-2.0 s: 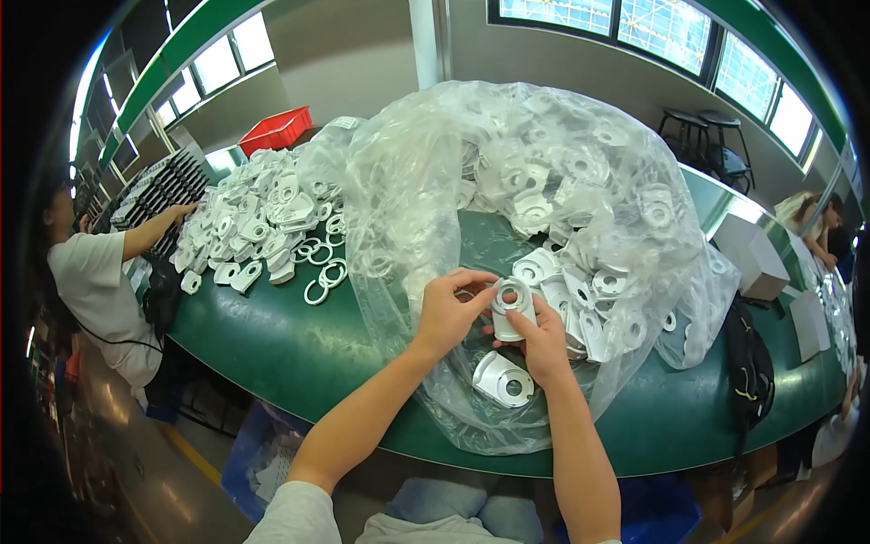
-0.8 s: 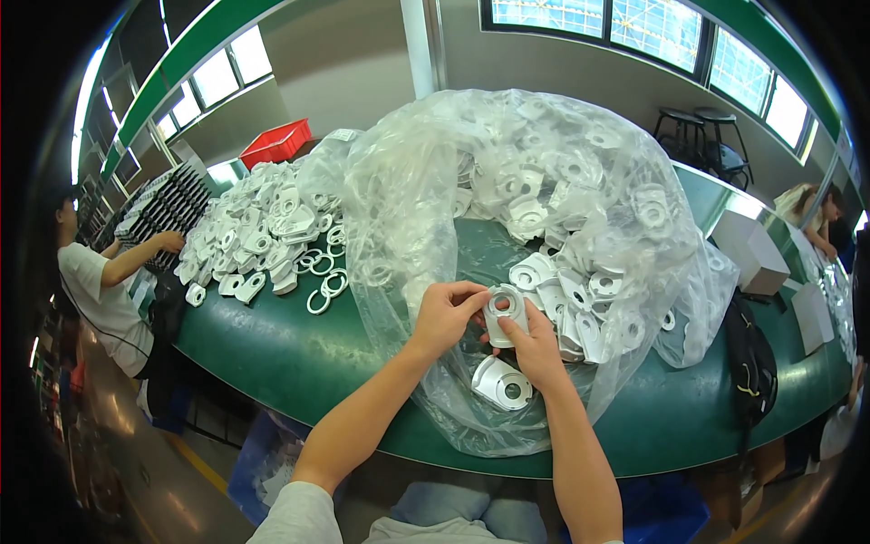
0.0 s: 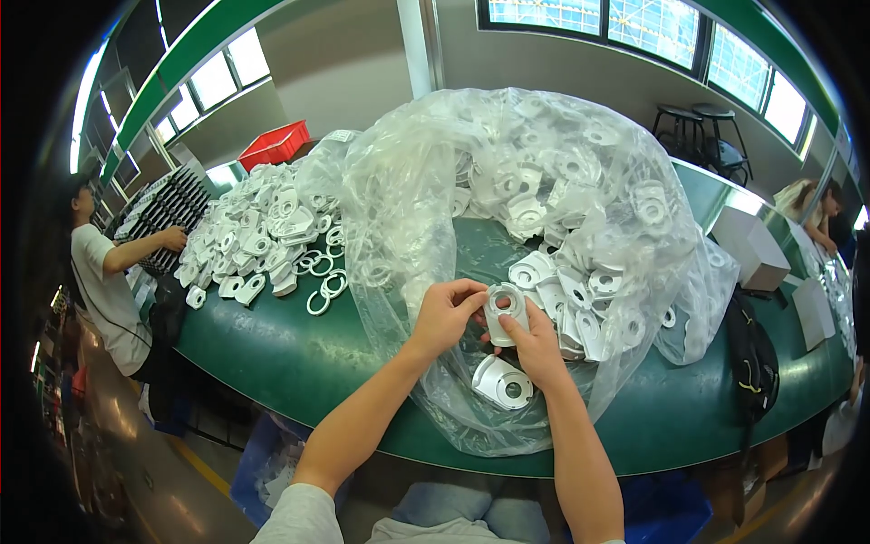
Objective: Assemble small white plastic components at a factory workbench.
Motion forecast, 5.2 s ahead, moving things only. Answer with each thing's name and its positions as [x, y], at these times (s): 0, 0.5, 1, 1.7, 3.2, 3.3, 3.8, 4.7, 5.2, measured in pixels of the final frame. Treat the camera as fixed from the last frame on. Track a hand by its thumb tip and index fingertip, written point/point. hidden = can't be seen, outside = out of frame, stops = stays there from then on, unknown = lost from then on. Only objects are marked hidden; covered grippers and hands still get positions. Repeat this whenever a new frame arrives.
white plastic plate with round hole: [506, 316] [510, 318] [502, 321] [503, 327] [461, 295] [379, 291] [292, 229] hidden hidden
white plastic plate with round hole: hidden hidden hidden hidden hidden hidden hidden [466, 245] [498, 285]
white plastic split ring: [504, 301] [509, 303] [500, 305] [500, 309] [453, 283] hidden hidden hidden hidden
left hand: [485, 295]/[491, 295] [490, 300]/[497, 293] [490, 307]/[500, 292] [495, 309]/[501, 296] [436, 301]/[440, 280] [356, 288]/[361, 279] [312, 260]/[309, 244] [459, 231]/[458, 231] [501, 244]/[526, 244]
right hand: [501, 316]/[495, 301] [523, 298]/[501, 302] [507, 307]/[492, 313] [511, 305]/[498, 322] [523, 305]/[509, 297] [521, 304]/[506, 302] [504, 313]/[491, 315] [505, 294]/[490, 292] [508, 289]/[491, 289]

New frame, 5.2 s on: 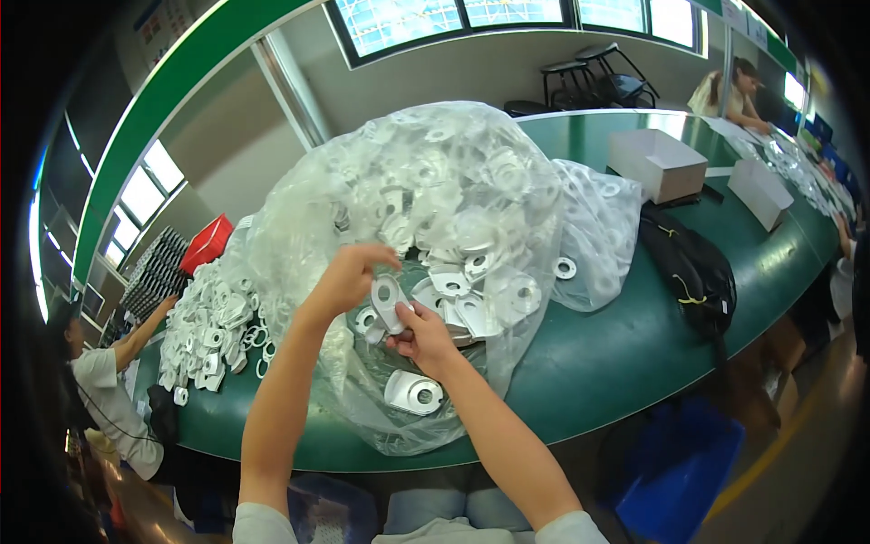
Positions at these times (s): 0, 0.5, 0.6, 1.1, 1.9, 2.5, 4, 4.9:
white plastic plate with round hole: [390, 303] [388, 314] [394, 310] [395, 320] [405, 324] [404, 318] [402, 323] [403, 327]
white plastic split ring: [262, 369] [262, 369] [262, 369] [262, 369] [273, 368] [366, 298] [385, 313] [387, 318]
small white plastic washer: [564, 268] [479, 288] [462, 292] [380, 311] [396, 317] [398, 310] hidden hidden
left hand: [367, 270]/[389, 261] [559, 285]/[566, 277] [563, 282]/[571, 270] [381, 306]/[380, 296] [269, 362]/[265, 362] [361, 302]/[364, 296] [383, 318]/[378, 311] [381, 320]/[388, 316]
right hand: [397, 304]/[387, 309] [391, 318]/[388, 310] [396, 319]/[394, 305] [394, 331]/[391, 313] [401, 318]/[400, 318] [418, 299]/[399, 311] [404, 322]/[398, 315] [403, 313]/[395, 319]

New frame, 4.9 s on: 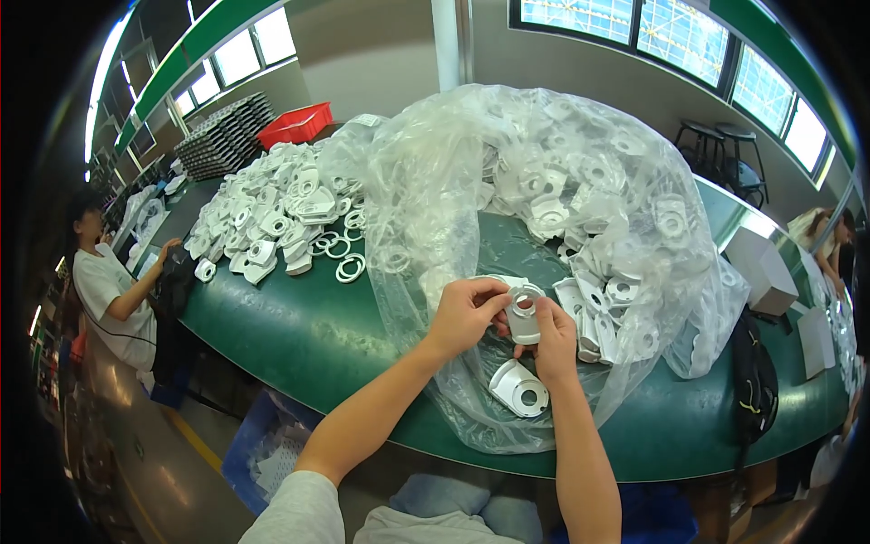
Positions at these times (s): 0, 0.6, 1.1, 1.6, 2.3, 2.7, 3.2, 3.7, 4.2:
white plastic plate with round hole: [526, 314] [515, 326] [515, 330] [531, 321] [521, 320] [529, 314] [361, 267] hidden hidden
white plastic split ring: [525, 301] [512, 315] [513, 318] [528, 312] [518, 306] [528, 301] [356, 258] hidden hidden
left hand: [507, 296]/[513, 295] [506, 301]/[513, 294] [507, 300]/[511, 298] [514, 310]/[520, 299] [508, 305]/[515, 293] [515, 313]/[523, 294] [340, 258]/[342, 255] [415, 238]/[422, 226] [543, 301]/[574, 295]
right hand: [534, 301]/[518, 301] [527, 303]/[508, 314] [523, 307]/[513, 324] [526, 315]/[531, 309] [534, 309]/[524, 303] [529, 319]/[527, 295] [540, 302]/[526, 297] [513, 321]/[503, 310] [513, 325]/[502, 314]

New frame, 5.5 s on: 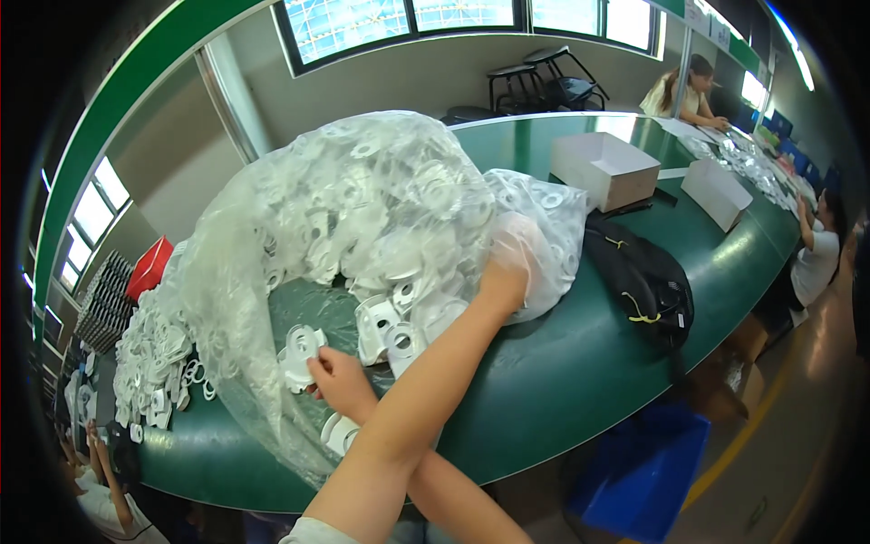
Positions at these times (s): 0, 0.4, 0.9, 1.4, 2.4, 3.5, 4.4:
white plastic plate with round hole: [302, 356] [287, 359] [291, 360] [293, 359] hidden [323, 363] [324, 364]
white plastic split ring: [209, 389] [209, 389] [209, 389] [209, 389] [209, 389] [197, 391] [191, 427]
handful of small white washers: hidden hidden [507, 315] [495, 298] stops
left hand: [533, 255]/[515, 231] [567, 252]/[560, 224] [518, 303]/[522, 273] [497, 307]/[512, 289] [376, 312]/[379, 294] [215, 395]/[209, 390] [188, 353]/[189, 353]
right hand: [305, 361]/[306, 370] [295, 363]/[303, 376] [294, 364]/[304, 371] [297, 361]/[307, 370] [324, 353]/[319, 348] [321, 356]/[317, 355] [319, 357]/[316, 357]

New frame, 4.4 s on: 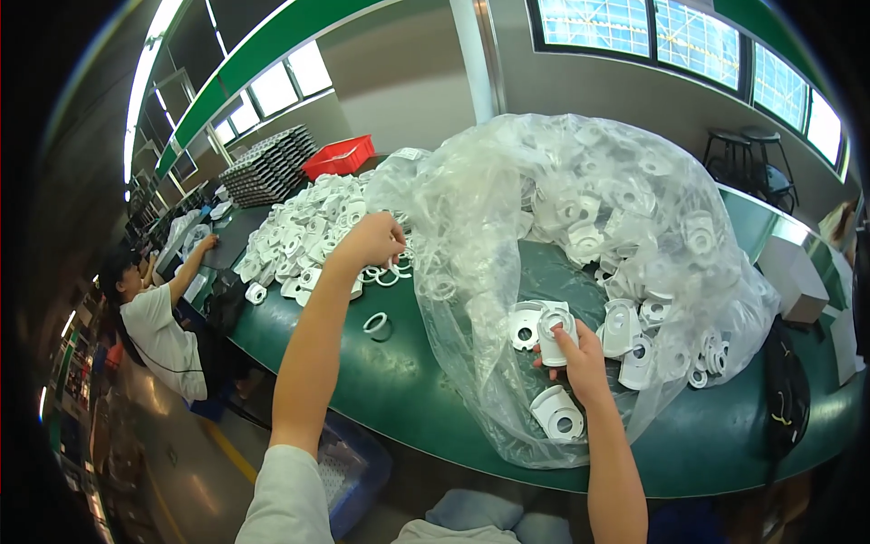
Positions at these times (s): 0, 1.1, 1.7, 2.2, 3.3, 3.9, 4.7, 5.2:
white plastic split ring: [398, 258] [560, 320] [559, 320] [560, 321] [574, 319] [573, 319] [553, 326] [554, 327]
left hand: [399, 254]/[398, 255] [538, 323]/[544, 311] [544, 344]/[557, 333] [550, 342]/[561, 333] [554, 357]/[572, 338] [559, 351]/[571, 329] [544, 317]/[543, 317] [546, 318]/[543, 316]
right hand: [558, 328]/[550, 325] [573, 321]/[555, 322] [578, 319]/[556, 323] [575, 319]/[554, 321] [581, 320]/[567, 323] [579, 325]/[566, 325] [577, 321]/[550, 327] [558, 339]/[551, 324]

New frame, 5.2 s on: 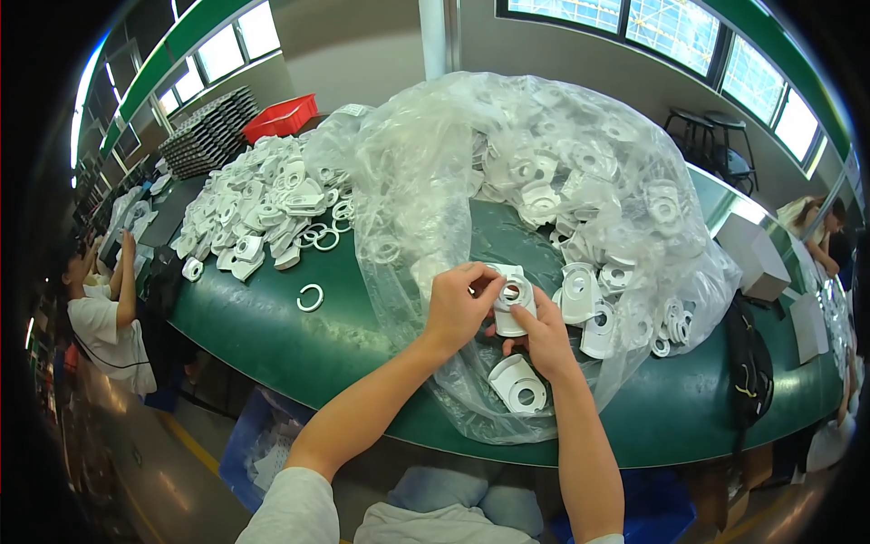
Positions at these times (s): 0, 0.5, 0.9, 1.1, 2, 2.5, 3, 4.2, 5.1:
white plastic plate with round hole: [513, 305] [517, 304] [520, 304] [520, 303] [513, 313] [509, 324] [520, 312] [521, 305] [527, 290]
white plastic split ring: [511, 291] [514, 291] [517, 289] [518, 288] [514, 295] [507, 311] [520, 301] [519, 291] [522, 282]
left hand: [502, 281]/[499, 280] [502, 282]/[499, 278] [506, 284]/[503, 275] [503, 281]/[504, 275] [506, 286]/[514, 280] [506, 294]/[507, 288] [510, 296]/[513, 291] [510, 310]/[518, 276] [504, 291]/[511, 275]
right hand: [516, 305]/[507, 288] [519, 302]/[508, 284] [519, 303]/[511, 282] [520, 303]/[512, 282] [530, 288]/[507, 295] [522, 295]/[505, 317] [521, 301]/[518, 310] [523, 310]/[517, 287] [533, 304]/[525, 286]

